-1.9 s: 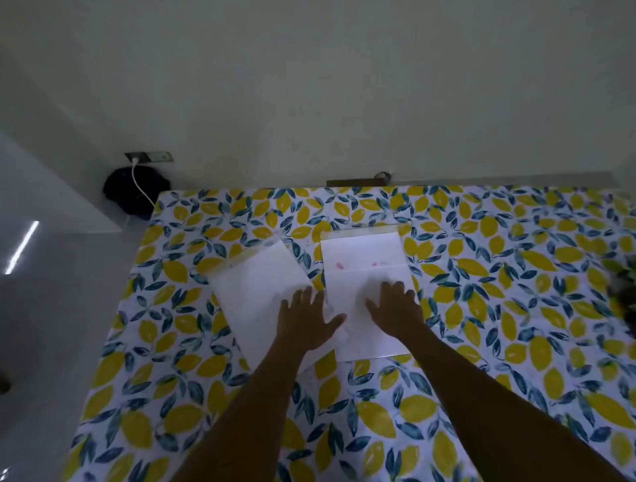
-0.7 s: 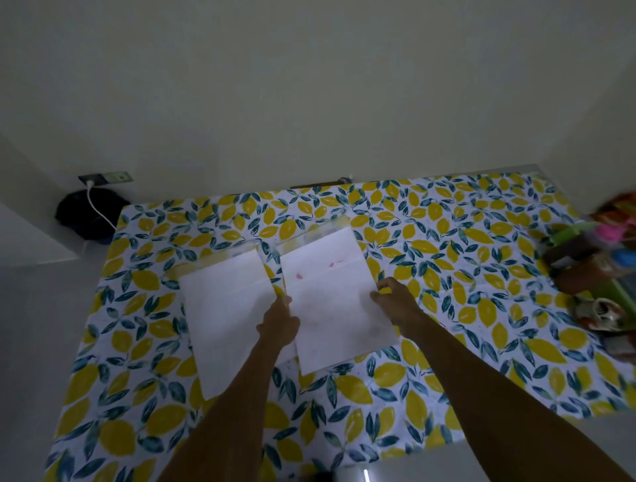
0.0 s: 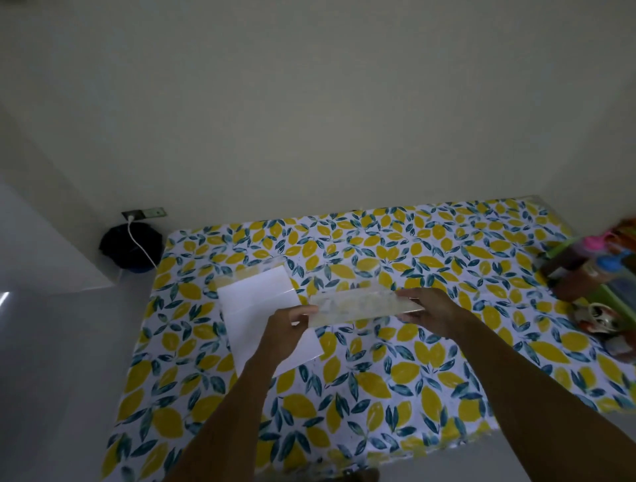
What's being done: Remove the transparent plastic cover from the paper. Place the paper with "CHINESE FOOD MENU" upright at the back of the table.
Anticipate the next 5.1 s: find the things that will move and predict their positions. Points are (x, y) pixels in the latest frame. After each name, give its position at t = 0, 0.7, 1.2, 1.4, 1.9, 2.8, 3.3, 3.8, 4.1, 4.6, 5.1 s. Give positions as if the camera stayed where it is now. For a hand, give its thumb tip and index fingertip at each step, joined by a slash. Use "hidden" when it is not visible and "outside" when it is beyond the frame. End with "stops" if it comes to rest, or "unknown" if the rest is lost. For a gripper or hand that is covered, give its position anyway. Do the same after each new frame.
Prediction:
Chinese food menu in clear stand: (363, 306) (349, 241) stops
Thai food menu in clear stand: (264, 318) (264, 318) (264, 318) (264, 318) (264, 318) (267, 325) (246, 290) (245, 277) stops
left hand: (307, 323)/(319, 311) (307, 244)/(309, 253) (308, 243)/(308, 254) (309, 243)/(305, 253) (262, 326)/(248, 326) (208, 343)/(211, 332) (199, 300)/(195, 315) (196, 279)/(194, 293) (195, 282)/(193, 291) (197, 284)/(193, 291) (210, 291)/(194, 294)
right hand: (401, 294)/(397, 296) (387, 246)/(389, 253) (385, 240)/(386, 249) (384, 246)/(388, 247) (319, 320)/(327, 314) (310, 326)/(304, 309) (291, 278)/(293, 281) (287, 261)/(289, 264) (288, 262)/(292, 270) (288, 267)/(291, 275) (307, 272)/(310, 270)

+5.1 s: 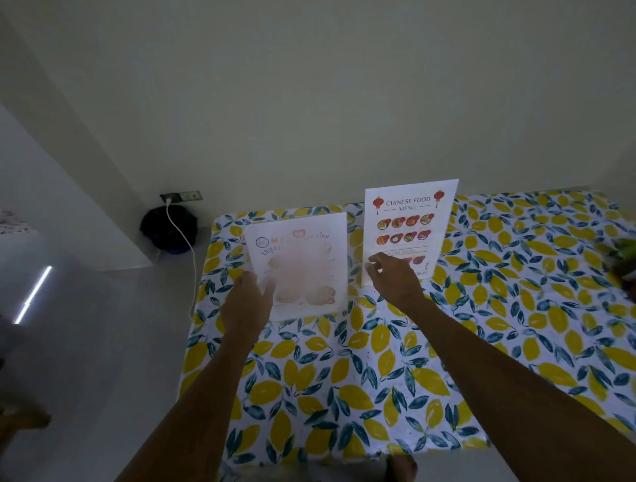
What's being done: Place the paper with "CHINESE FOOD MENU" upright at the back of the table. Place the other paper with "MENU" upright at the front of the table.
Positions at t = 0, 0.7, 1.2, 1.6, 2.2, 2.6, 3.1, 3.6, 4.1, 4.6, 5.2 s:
Chinese food menu in clear stand: (405, 233) (405, 233) (408, 230) (407, 229) (483, 208) (603, 170) outside (616, 156) (603, 160) stops
left hand: (271, 278)/(254, 281) (365, 275)/(361, 284) (389, 254)/(355, 240) (376, 245)/(365, 243) (441, 223)/(432, 221) (556, 186)/(541, 184) (607, 160)/(594, 159) (593, 164)/(582, 163) (583, 169)/(571, 168) (582, 169)/(570, 170) (588, 168)/(572, 174)
right hand: (369, 263)/(370, 260) (421, 258)/(425, 259) (440, 247)/(443, 242) (437, 243)/(441, 243) (520, 226)/(531, 229) outside outside outside (631, 173)/outside (632, 173)/(634, 178) outside/(635, 177)

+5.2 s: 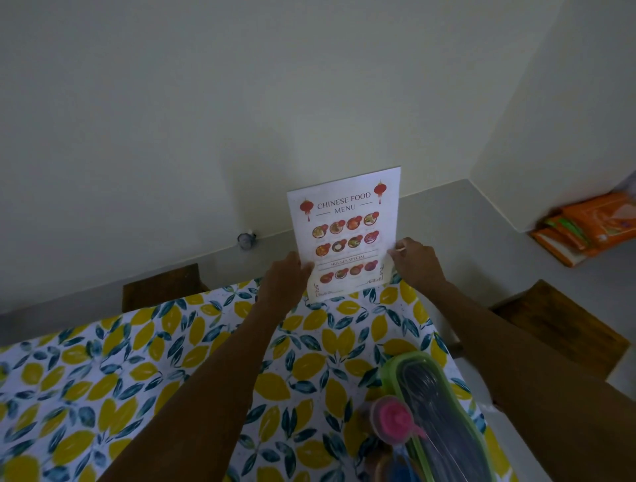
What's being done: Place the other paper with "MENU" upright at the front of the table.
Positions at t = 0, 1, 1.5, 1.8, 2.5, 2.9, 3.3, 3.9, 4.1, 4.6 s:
Chinese food menu in clear stand: (346, 237) (333, 259) (333, 259) hidden hidden hidden hidden hidden hidden hidden
left hand: (311, 261)/(299, 268) outside/(56, 479) outside outside outside outside outside outside outside outside
right hand: (391, 248)/(395, 251) outside/(164, 433) outside outside outside outside outside outside outside outside

